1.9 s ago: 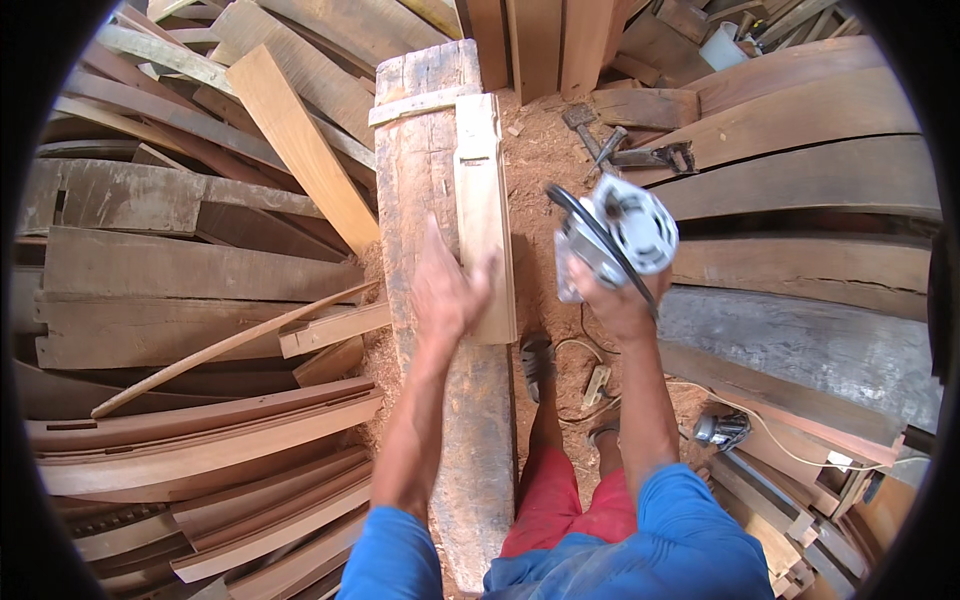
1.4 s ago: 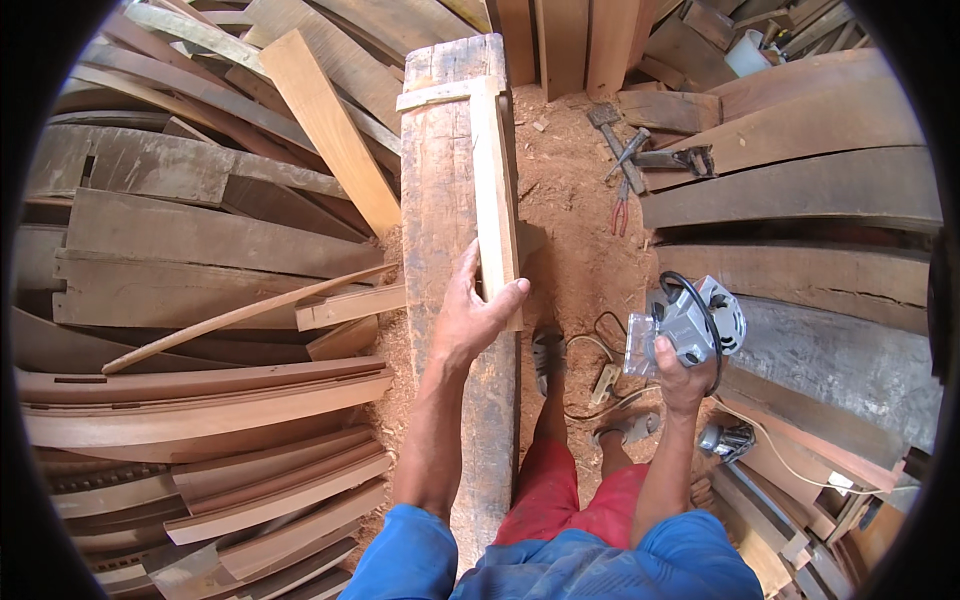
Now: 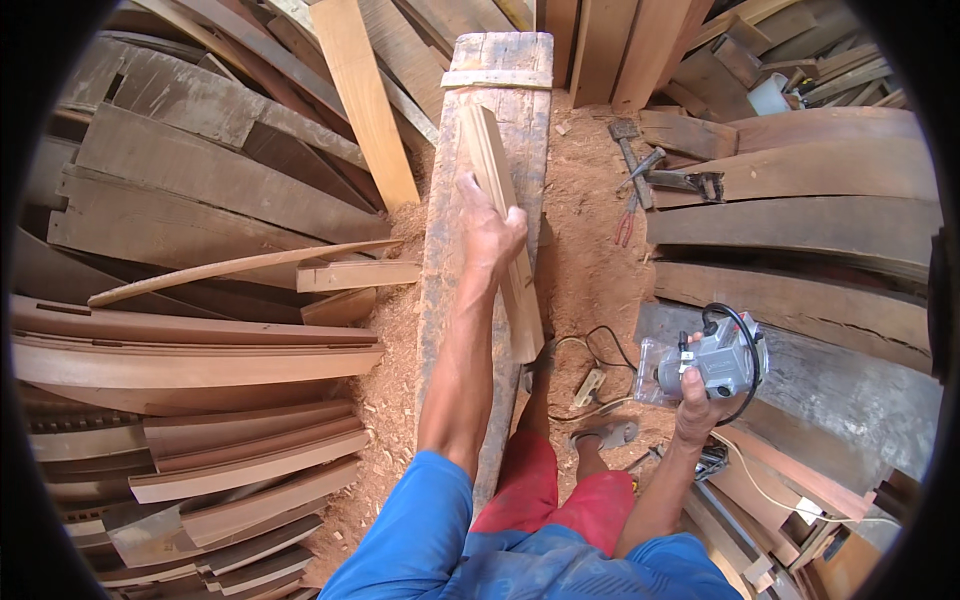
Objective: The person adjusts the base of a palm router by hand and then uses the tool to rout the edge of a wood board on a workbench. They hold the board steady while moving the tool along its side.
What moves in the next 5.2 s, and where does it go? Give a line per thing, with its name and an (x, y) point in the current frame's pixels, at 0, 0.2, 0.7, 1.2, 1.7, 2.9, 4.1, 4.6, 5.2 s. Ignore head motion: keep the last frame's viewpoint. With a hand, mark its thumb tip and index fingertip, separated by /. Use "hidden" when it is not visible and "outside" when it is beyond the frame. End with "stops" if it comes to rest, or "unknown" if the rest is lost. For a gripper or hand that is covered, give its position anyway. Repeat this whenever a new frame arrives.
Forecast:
silver palm router with clear base and black cord: (708, 363) (712, 360) (708, 355) (710, 358) (711, 360) (704, 354) (690, 337) (678, 331) (689, 339)
short pale wood board with grooved edge: (504, 228) (507, 245) (514, 240) (513, 219) (489, 224) (470, 230) (495, 211) (497, 228) (517, 211)
left hand: (507, 209)/(476, 174) (517, 231)/(495, 192) (520, 234)/(500, 194) (505, 236)/(496, 188) (493, 260)/(463, 213) (482, 273)/(439, 229) (508, 266)/(463, 216) (506, 282)/(481, 242) (539, 263)/(487, 214)
right hand: (690, 370)/(733, 328) (693, 368)/(737, 326) (692, 362)/(731, 323) (693, 368)/(730, 327) (694, 370)/(728, 332) (687, 361)/(716, 326) (677, 346)/(712, 301) (657, 343)/(690, 302) (665, 347)/(699, 308)

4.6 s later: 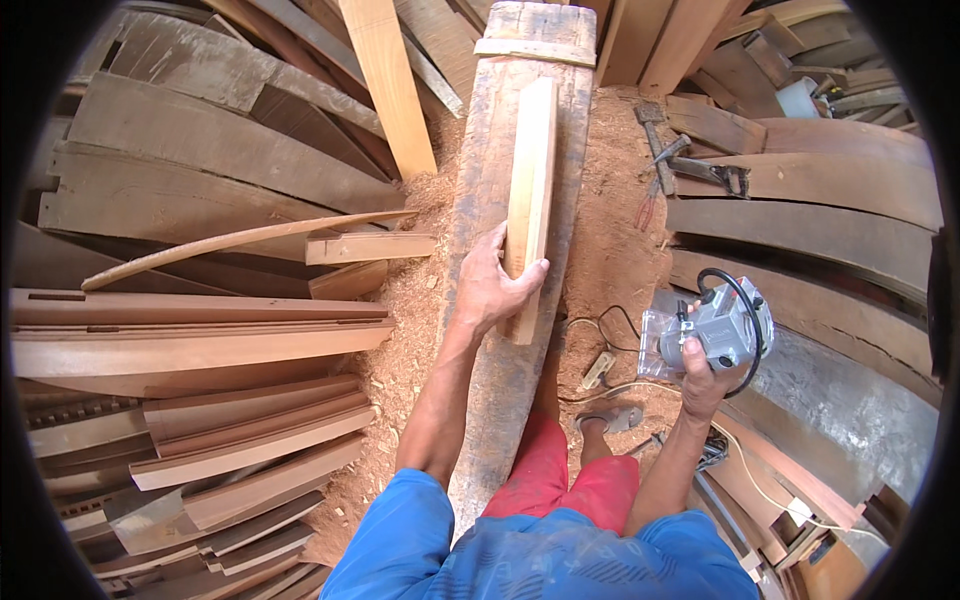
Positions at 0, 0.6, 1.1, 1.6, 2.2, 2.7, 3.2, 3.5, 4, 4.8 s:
silver palm router with clear base and black cord: (711, 330) (720, 339) (659, 300) (629, 304) (621, 300) (621, 273) (614, 302) (608, 325) (609, 294) (596, 326)
short pale wood board with grooved edge: (530, 207) (551, 191) (564, 180) (572, 183) (571, 181) (572, 181) (570, 178) stops
left hand: (537, 264)/(511, 220) (570, 246)/(520, 191) (563, 168)/(535, 161) (569, 164)/(539, 167) (569, 163)/(544, 170) (566, 162)/(543, 166) (566, 163)/(541, 164) (566, 161)/(542, 164) (565, 156)/(542, 168) (560, 156)/(539, 164)
right hand: (691, 340)/(723, 301) (698, 345)/(730, 308) (610, 311)/(633, 284) (578, 314)/(599, 286) (558, 317)/(586, 280) (563, 285)/(581, 259) (553, 326)/(576, 278) (566, 320)/(590, 282) (559, 296)/(584, 260) (551, 318)/(582, 272)

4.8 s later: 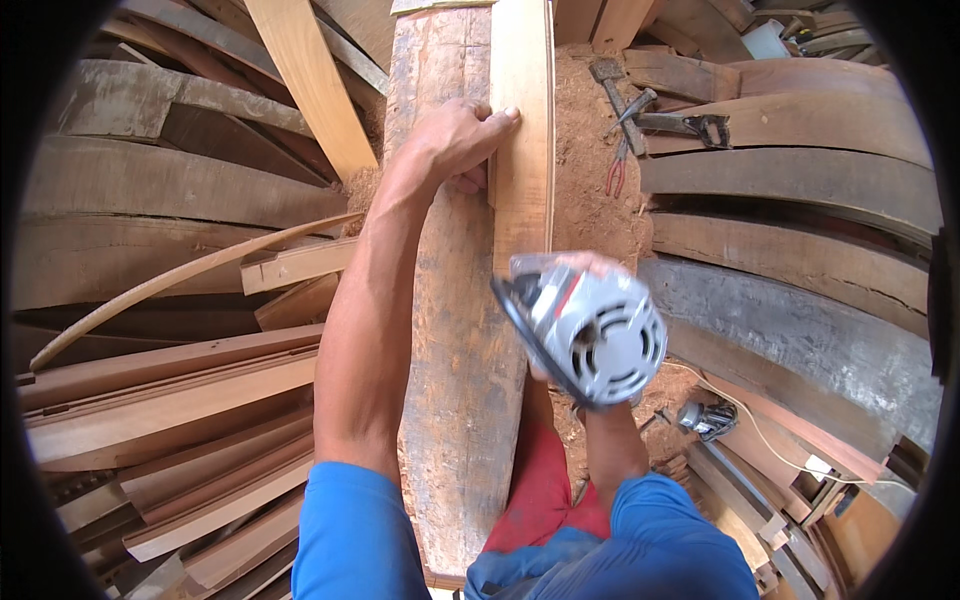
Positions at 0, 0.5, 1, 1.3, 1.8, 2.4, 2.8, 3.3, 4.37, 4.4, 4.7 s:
silver palm router with clear base and black cord: (590, 327) (591, 330) (588, 286) (586, 174) (570, 321) (575, 144) (569, 50) outside (759, 304) (759, 306) (749, 295)
short pale wood board with grooved edge: (523, 138) (525, 139) (526, 136) (524, 130) (522, 139) (524, 128) (525, 120) (528, 112) (519, 141) (518, 141) (504, 170)
left hand: (514, 114)/(490, 131) (515, 117)/(496, 134) (513, 116)/(494, 134) (516, 113)/(501, 134) (511, 116)/(490, 133) (481, 169)/(484, 170) (497, 180)/(494, 164) (497, 182)/(494, 168) (523, 265)/(477, 201) (525, 266)/(479, 200) (497, 292)/(480, 216)
right hand: (529, 323)/(562, 258) (566, 313)/(582, 273) (573, 240)/(571, 219) (537, 207)/(547, 174) (540, 302)/(585, 246) (510, 184)/(577, 111) (506, 95)/(572, 32) outside (741, 312)/(761, 283) (740, 313)/(759, 283) (722, 313)/(739, 282)

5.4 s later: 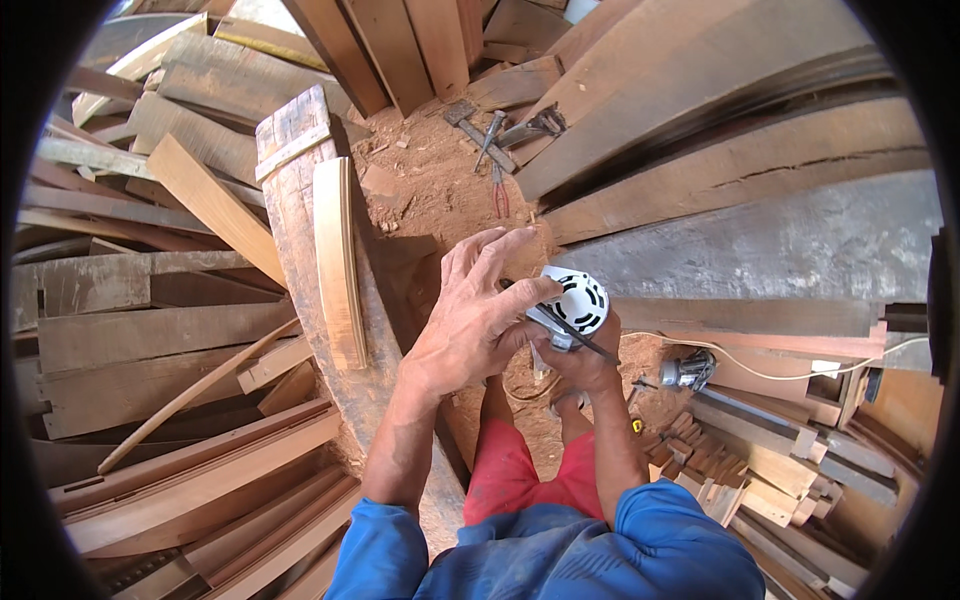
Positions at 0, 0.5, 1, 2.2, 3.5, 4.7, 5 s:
silver palm router with clear base and black cord: (569, 310) (706, 386) (722, 526) outside outside outside outside
short pale wood board with grooved edge: (339, 264) (331, 256) (641, 449) (425, 427) (425, 461) stops
left hand: (536, 334)/(553, 280) (361, 319)/(314, 305) (546, 459)/(537, 419) (390, 442)/(378, 424) outside outside/(652, 581) outside/(646, 597)
right hand: (532, 337)/(552, 296) (683, 392)/(699, 371) (721, 529)/(738, 514) outside/(712, 593) outside (534, 589)/(536, 568) outside/(591, 595)

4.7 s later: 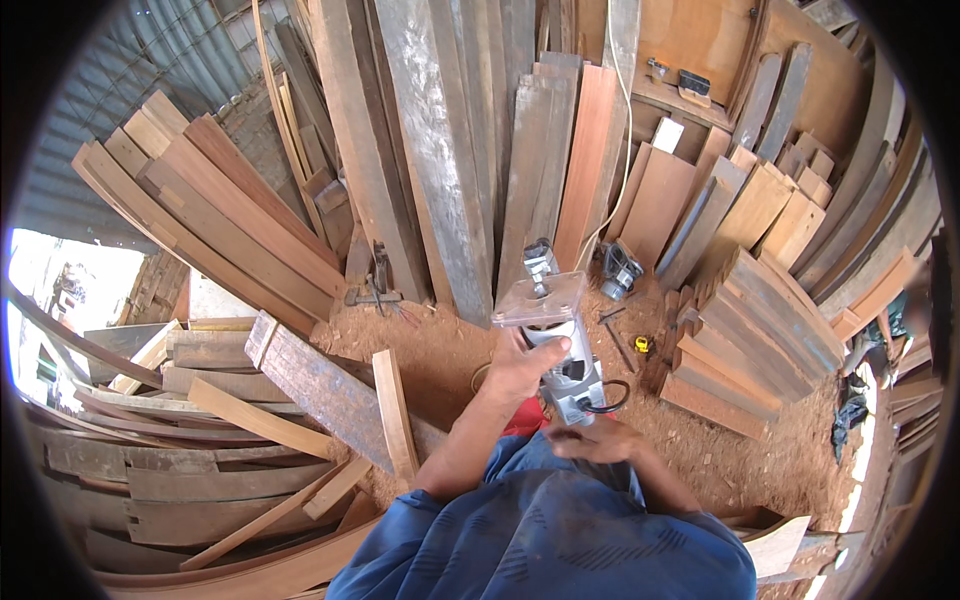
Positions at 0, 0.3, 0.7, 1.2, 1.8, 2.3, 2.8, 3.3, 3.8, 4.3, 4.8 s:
silver palm router with clear base and black cord: (558, 352) (554, 366) (560, 371) (565, 388) (569, 386) (585, 385) (585, 398) (582, 403) (554, 425) stops
left hand: (563, 342)/(552, 298) (555, 353)/(562, 307) (563, 361)/(573, 315) (572, 397)/(573, 335) (588, 399)/(575, 336) (601, 405)/(586, 340) (602, 411)/(591, 349) (597, 415)/(592, 356) (556, 413)/(551, 380) (565, 430)/(564, 390) (561, 429)/(564, 393)
right hand: (558, 446)/(552, 435) (628, 407)/(620, 403) (590, 429)/(562, 403) (578, 450)/(556, 424) (584, 453)/(556, 422) (642, 381)/(633, 367) (633, 341)/(636, 337) (612, 346)/(621, 347) (606, 424)/(608, 421) (580, 445)/(579, 450) (577, 449)/(583, 468)

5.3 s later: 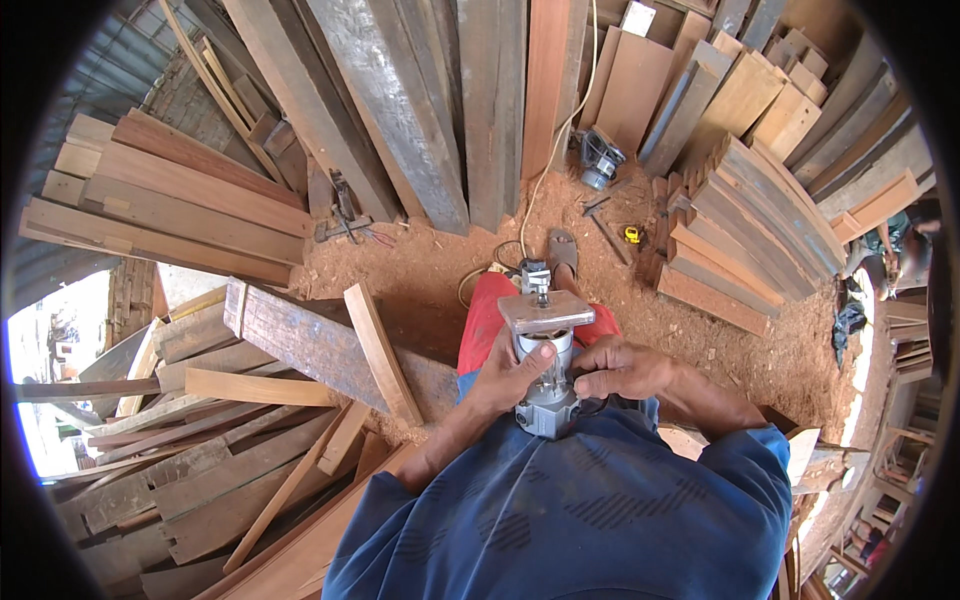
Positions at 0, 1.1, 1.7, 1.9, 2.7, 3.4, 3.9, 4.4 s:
left hand: (551, 346)/(552, 312) (551, 359)/(548, 317) (545, 345)/(540, 308) (544, 340)/(535, 302) (551, 347)/(543, 309) stops
right hand: (576, 389)/(589, 400) (576, 394)/(578, 387) (581, 415)/(599, 367) (561, 428)/(568, 363) (557, 423)/(551, 377) (553, 424)/(551, 376) (579, 364)/(572, 371) (584, 372)/(578, 362)

